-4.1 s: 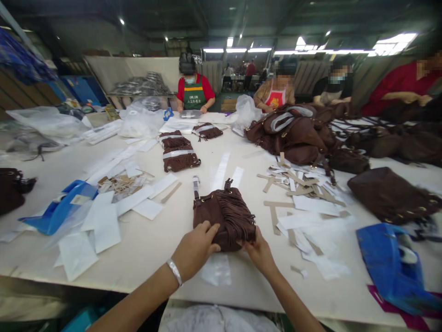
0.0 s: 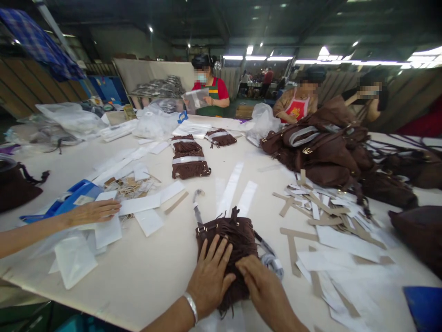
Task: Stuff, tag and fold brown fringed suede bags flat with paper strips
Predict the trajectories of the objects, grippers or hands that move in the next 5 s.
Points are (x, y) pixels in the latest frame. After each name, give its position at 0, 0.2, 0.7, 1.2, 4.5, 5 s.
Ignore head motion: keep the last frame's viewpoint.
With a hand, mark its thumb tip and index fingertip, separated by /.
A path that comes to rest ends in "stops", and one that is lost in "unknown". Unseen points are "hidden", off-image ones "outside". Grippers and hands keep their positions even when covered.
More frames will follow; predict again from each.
brown fringed suede bag: (228, 258) (227, 259) (227, 264) (224, 265) outside outside
left hand: (233, 274)/(234, 248) (228, 271)/(229, 246) (232, 253)/(233, 223) (223, 253)/(226, 249) outside unknown
right hand: (243, 267)/(234, 268) (246, 239)/(238, 230) (239, 226)/(247, 213) (232, 223)/(235, 224) unknown

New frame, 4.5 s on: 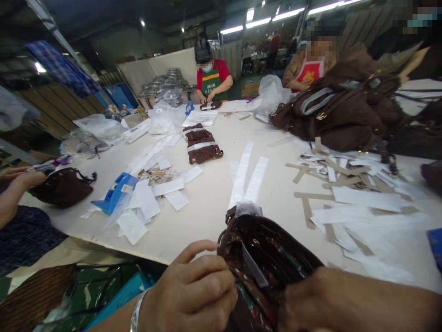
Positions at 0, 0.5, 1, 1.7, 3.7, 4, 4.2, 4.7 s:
brown fringed suede bag: (266, 272) (265, 296) (258, 293) (240, 312) (248, 310) (254, 321) (247, 313) (250, 296)
left hand: (232, 298)/(238, 305) outside outside (229, 281)/(232, 275) unknown

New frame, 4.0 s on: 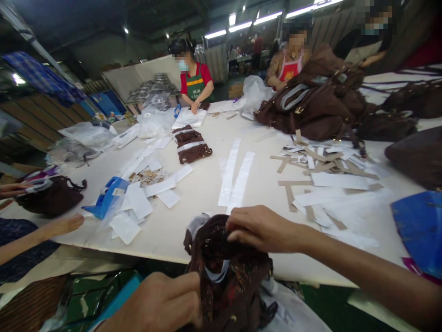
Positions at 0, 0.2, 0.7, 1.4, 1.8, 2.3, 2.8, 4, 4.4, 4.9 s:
brown fringed suede bag: (228, 275) (223, 271) (227, 259) (244, 207) (240, 203) (251, 206) (244, 210) (246, 210) (246, 218) (243, 214)
left hand: (195, 316)/outside (176, 294)/(191, 298) (174, 257)/(185, 255) (221, 176)/(221, 184) (219, 181)/(223, 177) (241, 189)/(239, 180) (238, 195)/(240, 194) (237, 190)/(237, 197) (246, 195)/(248, 195) (246, 195)/(247, 195)
right hand: (234, 236)/(229, 231) (264, 301)/(244, 279) (262, 250)/(271, 246) (249, 178)/(248, 177) (232, 178)/(232, 179) (237, 182)/(235, 179) (240, 184)/(240, 186) (243, 191)/(242, 190) (242, 208)/(238, 201) (244, 235)/(245, 214)

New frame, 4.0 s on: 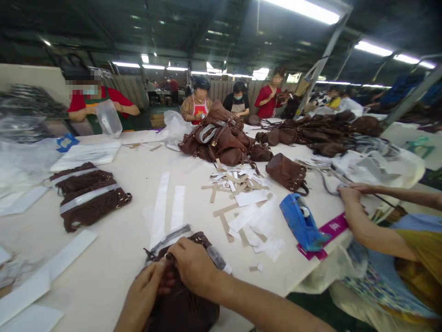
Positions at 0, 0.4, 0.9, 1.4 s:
brown fringed suede bag: (183, 288) (184, 303) (181, 291) (182, 276)
left hand: (166, 263)/(169, 268) (181, 261)/(183, 260) (182, 257)/(183, 256) (184, 254)/(177, 260)
right hand: (174, 260)/(173, 258) (176, 292)/(169, 281) (187, 328)/(183, 290) (184, 302)/(184, 284)

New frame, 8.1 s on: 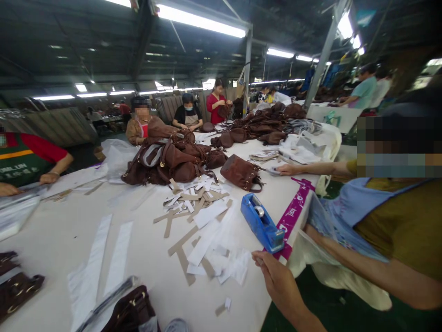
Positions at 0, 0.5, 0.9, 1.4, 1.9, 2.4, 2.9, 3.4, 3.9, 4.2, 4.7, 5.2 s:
white tissue paper sheet: hidden hidden hidden (227, 254) (224, 242) outside outside outside outside outside outside outside
right hand: (263, 263)/(254, 257) (263, 270)/(249, 259) (233, 274)/(227, 241) (240, 243)/(235, 237) (224, 236)/(228, 231) outside outside outside outside outside outside outside

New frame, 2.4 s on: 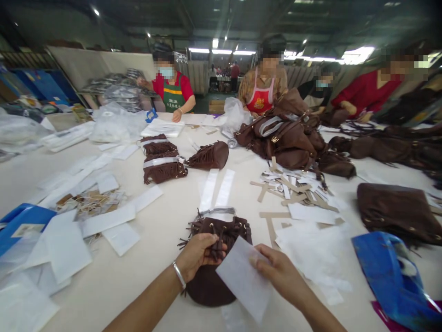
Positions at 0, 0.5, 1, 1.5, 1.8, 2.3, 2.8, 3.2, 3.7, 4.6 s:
white tissue paper sheet: (245, 277) (220, 260) (220, 276) (220, 263) (221, 255) (221, 258) (226, 254) (225, 255) (223, 257) (217, 257)
left hand: (220, 236)/(220, 242) (218, 241)/(215, 237) (215, 247)/(208, 234) (212, 242)/(208, 241) (216, 239)/(208, 241) (214, 239)/(212, 239) (224, 234)/(224, 240) (223, 236)/(222, 242) (221, 238)/(222, 242) (217, 243)/(216, 242)
right hand: (255, 258)/(253, 260) (228, 250)/(226, 245) (224, 262)/(219, 256) (224, 250)/(220, 248) (222, 244)/(220, 243) (228, 241)/(228, 234) (229, 235)/(230, 226) (235, 241)/(235, 245) (230, 242)/(231, 247) (221, 248)/(225, 253)

